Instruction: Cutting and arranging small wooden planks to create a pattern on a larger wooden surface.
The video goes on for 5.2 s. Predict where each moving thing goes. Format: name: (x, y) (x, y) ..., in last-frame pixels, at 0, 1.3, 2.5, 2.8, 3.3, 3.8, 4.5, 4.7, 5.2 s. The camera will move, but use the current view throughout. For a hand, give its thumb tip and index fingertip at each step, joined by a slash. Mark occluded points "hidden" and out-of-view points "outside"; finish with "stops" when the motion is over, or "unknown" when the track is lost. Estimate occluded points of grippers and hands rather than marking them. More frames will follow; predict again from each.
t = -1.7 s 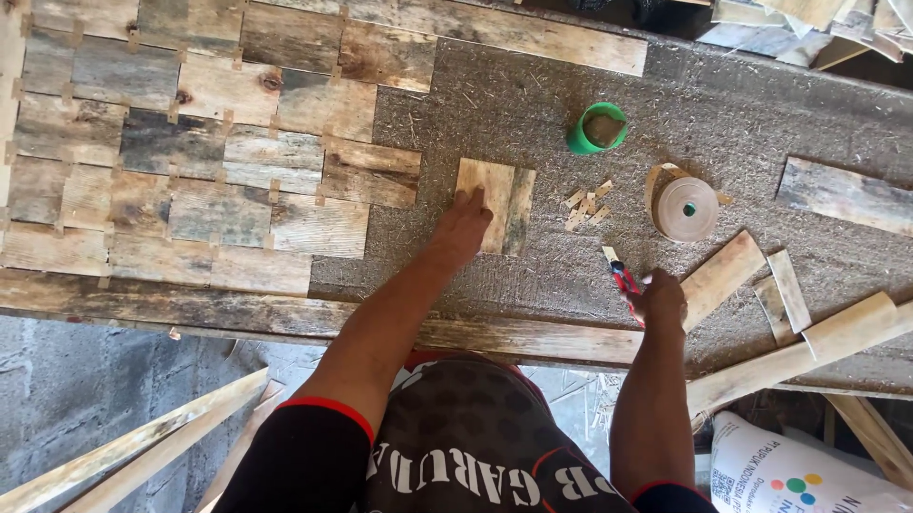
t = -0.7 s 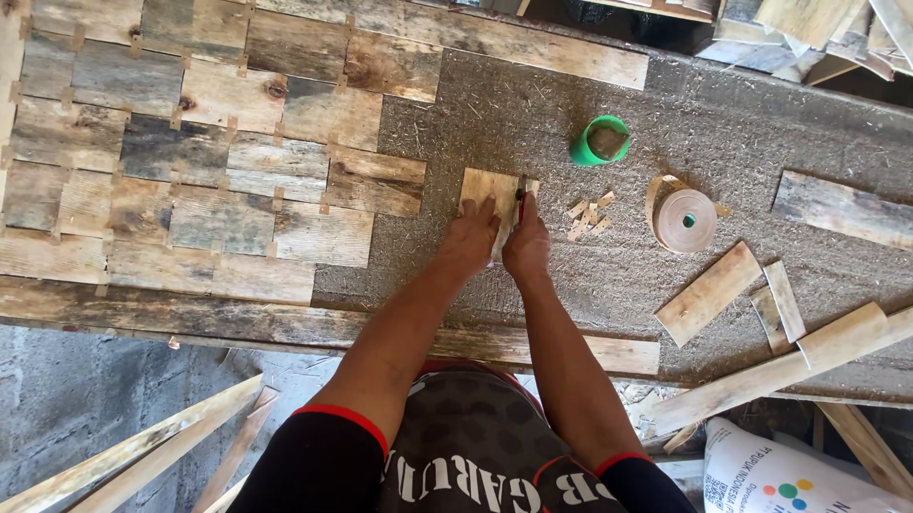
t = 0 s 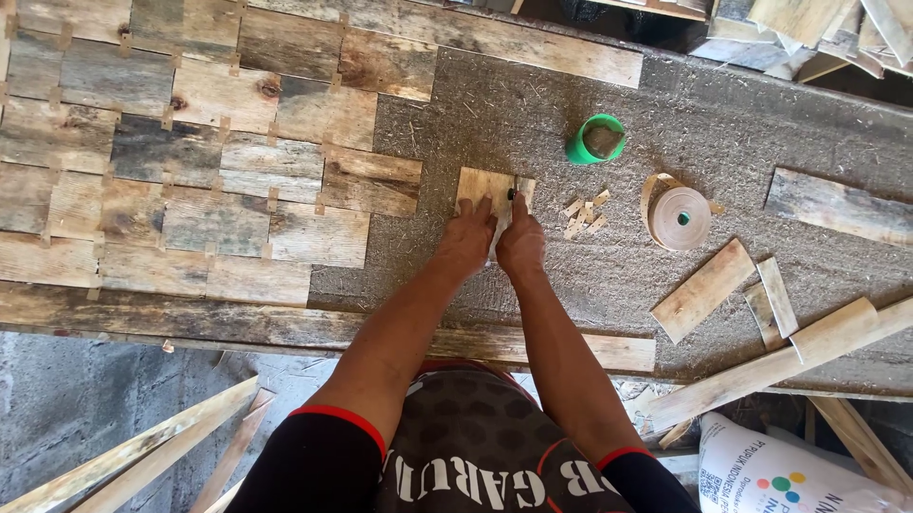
red utility knife: (512, 202) (510, 217) (506, 251) (504, 258) (503, 265) (507, 273) (537, 254) (534, 243) (530, 233)
light tan rectangular wood piece: (484, 207) (484, 206) (484, 205) (484, 207) (484, 206) (491, 204) (486, 215) (483, 219) (463, 230)
dark greenish wood piece: (525, 191) (525, 191) (525, 191) (525, 191) (525, 191) (525, 191) (509, 244) (510, 243) (494, 253)
left hand: (470, 246)/(491, 212) (470, 242)/(490, 213) (477, 247)/(491, 212) (475, 249)/(489, 211) (479, 256)/(489, 211) (481, 253)/(494, 210) (482, 253)/(481, 218) (463, 246)/(446, 221) (444, 257)/(437, 256)
right hand: (509, 226)/(521, 194) (515, 243)/(516, 208) (509, 282)/(514, 246) (509, 290)/(513, 255) (508, 298)/(511, 262) (510, 314)/(516, 274) (527, 271)/(537, 265) (522, 256)/(535, 251) (513, 253)/(524, 249)

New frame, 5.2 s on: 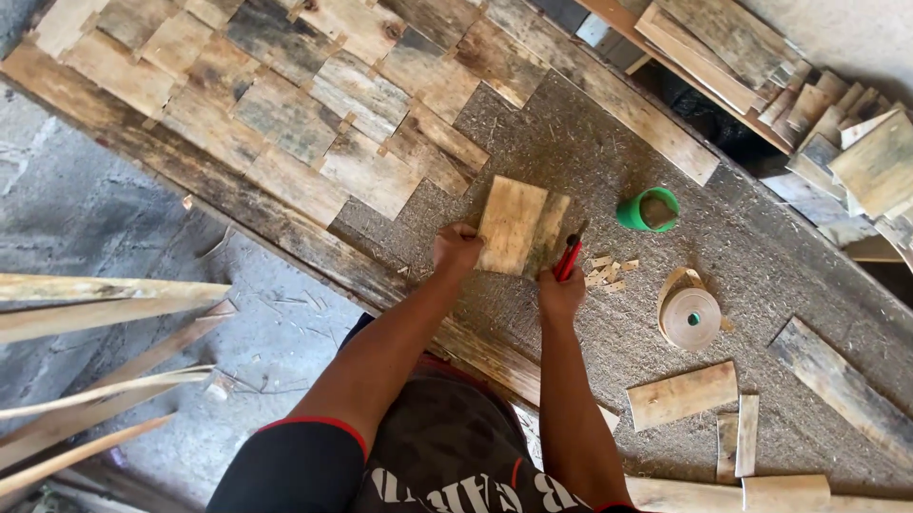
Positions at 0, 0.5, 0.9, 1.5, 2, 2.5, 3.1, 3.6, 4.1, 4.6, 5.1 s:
red utility knife: (568, 256) (524, 228) (510, 221) (514, 221) (514, 220) (512, 220) (512, 217) (512, 216) (509, 213) (501, 201) (494, 193)
light tan rectangular wood piece: (509, 225) (469, 216) (470, 213) (472, 213) (472, 213) (471, 212) (472, 209) (471, 208) (469, 207) stops
dark greenish wood piece: (545, 235) (503, 226) (501, 222) (504, 221) (504, 220) (503, 218) (504, 210) (490, 187) stops
left hand: (481, 240)/(474, 237) (444, 235)/(440, 231) (433, 237)/(426, 215) (433, 230)/(434, 216) (431, 229)/(434, 217) (432, 233)/(431, 197) (434, 229)/(441, 200) (465, 240)/(455, 225) (459, 242)/(476, 200) (480, 255)/(475, 201) (474, 251)/(474, 200)
right hand: (544, 267)/(555, 269) (512, 241)/(522, 235) (494, 237)/(507, 227) (496, 237)/(508, 229) (495, 236)/(508, 228) (493, 236)/(506, 229) (495, 234)/(508, 226) (496, 233)/(507, 223) (497, 229)/(514, 213) (502, 215)/(506, 184) (495, 216)/(502, 183)

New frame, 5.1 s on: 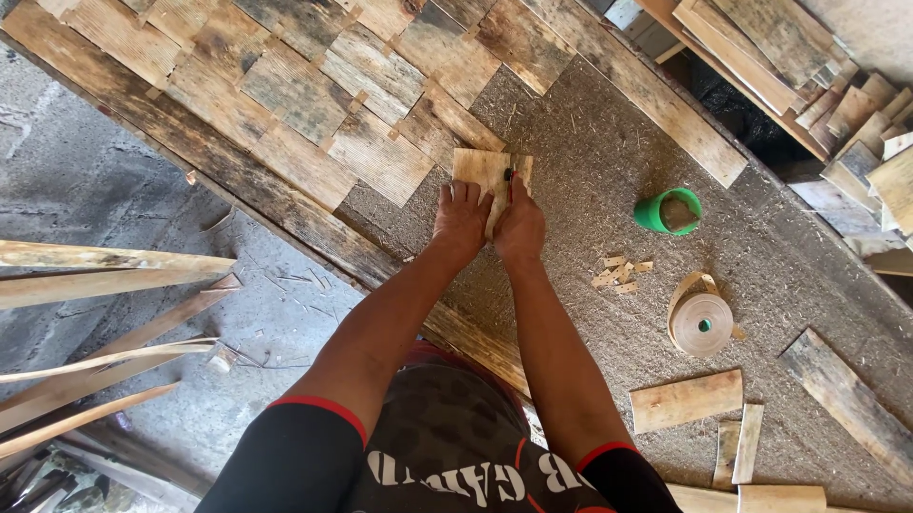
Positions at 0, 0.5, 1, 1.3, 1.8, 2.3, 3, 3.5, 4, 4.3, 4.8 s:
red utility knife: (509, 184) (507, 184) (504, 195) (503, 219) (500, 255) (513, 268) (511, 243) (505, 249) (501, 259) (515, 279) (531, 292)
light tan rectangular wood piece: (479, 192) (478, 190) (477, 187) (477, 188) (478, 189) (480, 184) (465, 181) (465, 180) (464, 181) (464, 184) (464, 189)
left hand: (485, 243)/(488, 190) (481, 238)/(486, 188) (479, 235)/(486, 185) (479, 236)/(485, 184) (482, 236)/(484, 183) (483, 234)/(488, 182) (461, 235)/(469, 189) (469, 251)/(493, 226) (469, 255)/(496, 228) (466, 251)/(494, 231) (449, 225)/(420, 184)
right hand: (510, 207)/(518, 174) (509, 206)/(513, 177) (509, 211)/(510, 193) (509, 239)/(508, 210) (505, 280)/(506, 247) (512, 285)/(520, 257) (514, 268)/(521, 235) (508, 268)/(513, 237) (506, 283)/(508, 250) (517, 295)/(526, 281) (520, 251)/(540, 244)

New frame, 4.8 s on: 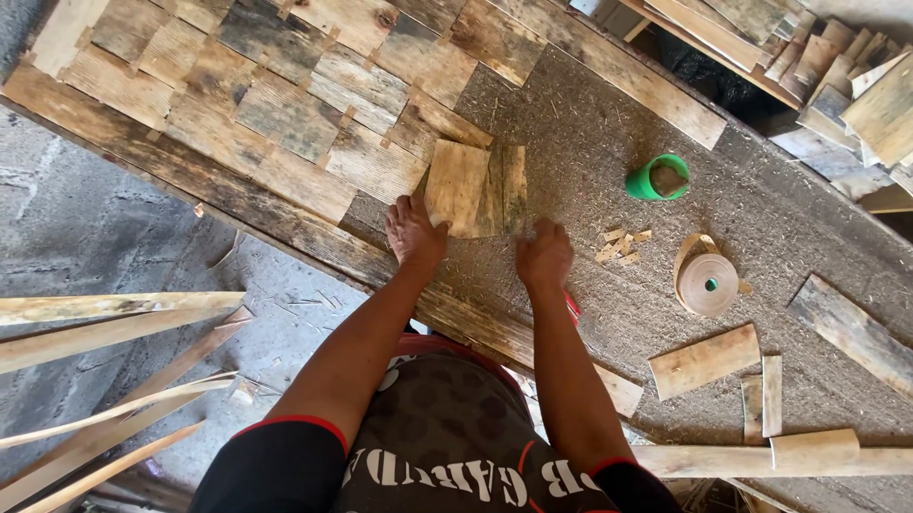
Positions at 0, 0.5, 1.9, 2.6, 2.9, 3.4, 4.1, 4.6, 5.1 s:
light tan rectangular wood piece: (456, 188) (457, 187) (575, 213) (576, 205) stops
dark greenish wood piece: (491, 197) (474, 201) (463, 191) (452, 177) (444, 134) (497, 97) (488, 79) (488, 84) (490, 87)
narrow wood offcut strip: (515, 188) (535, 191) (600, 257) stops
left hand: (448, 225)/(414, 190) (435, 220)/(424, 202) (448, 225)/(445, 216) (454, 207)/(450, 215) (455, 178)/(456, 191) (428, 131)/(436, 120) (428, 124)/(443, 103) stops
right hand: (520, 239)/(537, 229) (532, 229)/(540, 228) (573, 233)/(601, 229) (463, 238)/(501, 205) (485, 194)/(526, 181) (540, 148)/(546, 145) (531, 138)/(537, 134) (522, 138)/(537, 133) (522, 135)/(538, 130)

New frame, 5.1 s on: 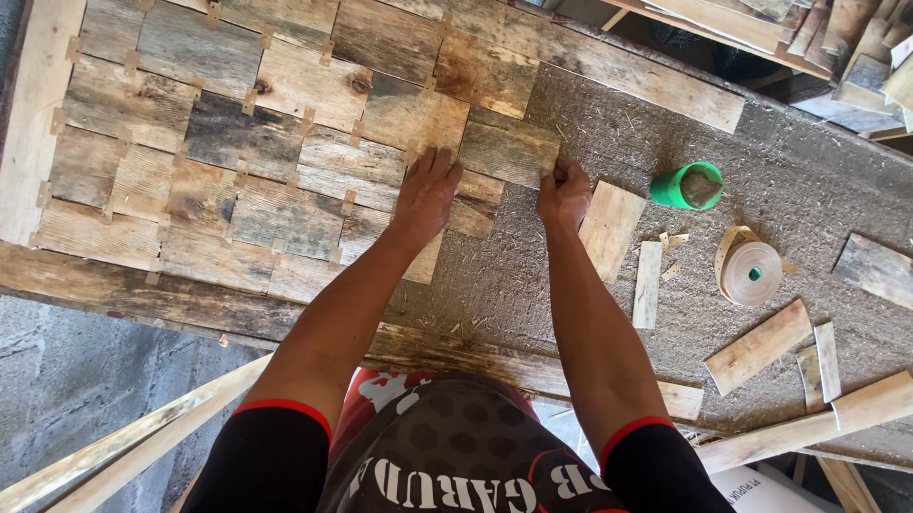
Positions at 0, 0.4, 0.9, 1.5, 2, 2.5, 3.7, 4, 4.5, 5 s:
light tan rectangular wood piece: (611, 229) (611, 229) (611, 229) (611, 229) (605, 221) (582, 229) (502, 261) (515, 260) (538, 256) (580, 250)
narrow wood offcut strip: (646, 284) (646, 284) (646, 284) (646, 284) (646, 284) (646, 284) (844, 380) (840, 421) stops
longer pinkish-tan wood plank: (758, 346) (758, 346) (758, 346) (758, 346) (758, 346) (758, 346) (758, 346) (764, 339) (816, 353) (738, 330)
left hand: (441, 190)/(456, 161) (446, 173)/(461, 141) (445, 174)/(461, 140) (442, 178)/(458, 132) (492, 289)/(489, 253) (546, 317)/(530, 281) (494, 291)/(490, 275) (510, 295)/(509, 285) (555, 300)/(549, 288) (605, 302)/(599, 285)
right hand: (542, 172)/(558, 162) (542, 170)/(557, 159) (540, 173)/(557, 158) (562, 206)/(591, 187) (574, 257)/(640, 243) (616, 257)/(616, 253) (755, 346)/(804, 367) (717, 336)/(779, 358) (786, 358)/(776, 358) (678, 324)/(681, 316)

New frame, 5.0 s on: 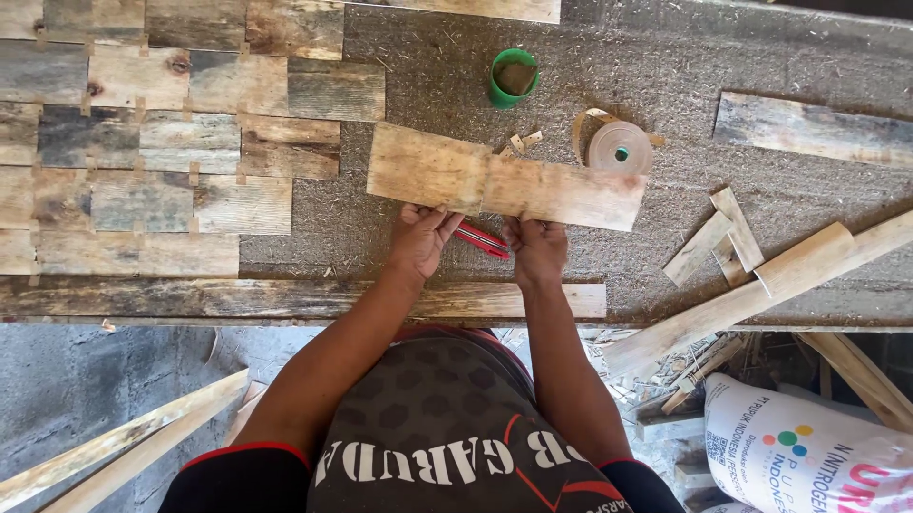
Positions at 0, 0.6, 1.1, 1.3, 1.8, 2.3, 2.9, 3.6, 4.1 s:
red utility knife: (478, 238) (478, 238) (478, 238) (478, 238) (478, 238) (478, 238) (448, 229) (538, 232) (587, 248)
light tan rectangular wood piece: (427, 168) (405, 165) (345, 208) (345, 214) (368, 220) (341, 221) (298, 211) (403, 194) (417, 192)
longer pinkish-tan wood plank: (562, 194) (567, 187) (708, 228) (695, 232) stops
left hand: (444, 205)/(437, 191) (423, 199)/(413, 186) (350, 236)/(343, 231) (350, 241)/(342, 241) (369, 251)/(364, 240) (350, 251)/(340, 246) (318, 240)/(306, 239) (411, 225)/(405, 213) (426, 213)/(420, 207)
right hand: (527, 212)/(531, 205) (539, 206)/(541, 200) (689, 226)/(683, 232) (623, 213)/(643, 207) (468, 193)/(471, 151) (496, 173)/(510, 135) (447, 233)/(453, 208) (539, 239)/(545, 234) (594, 251)/(593, 239)

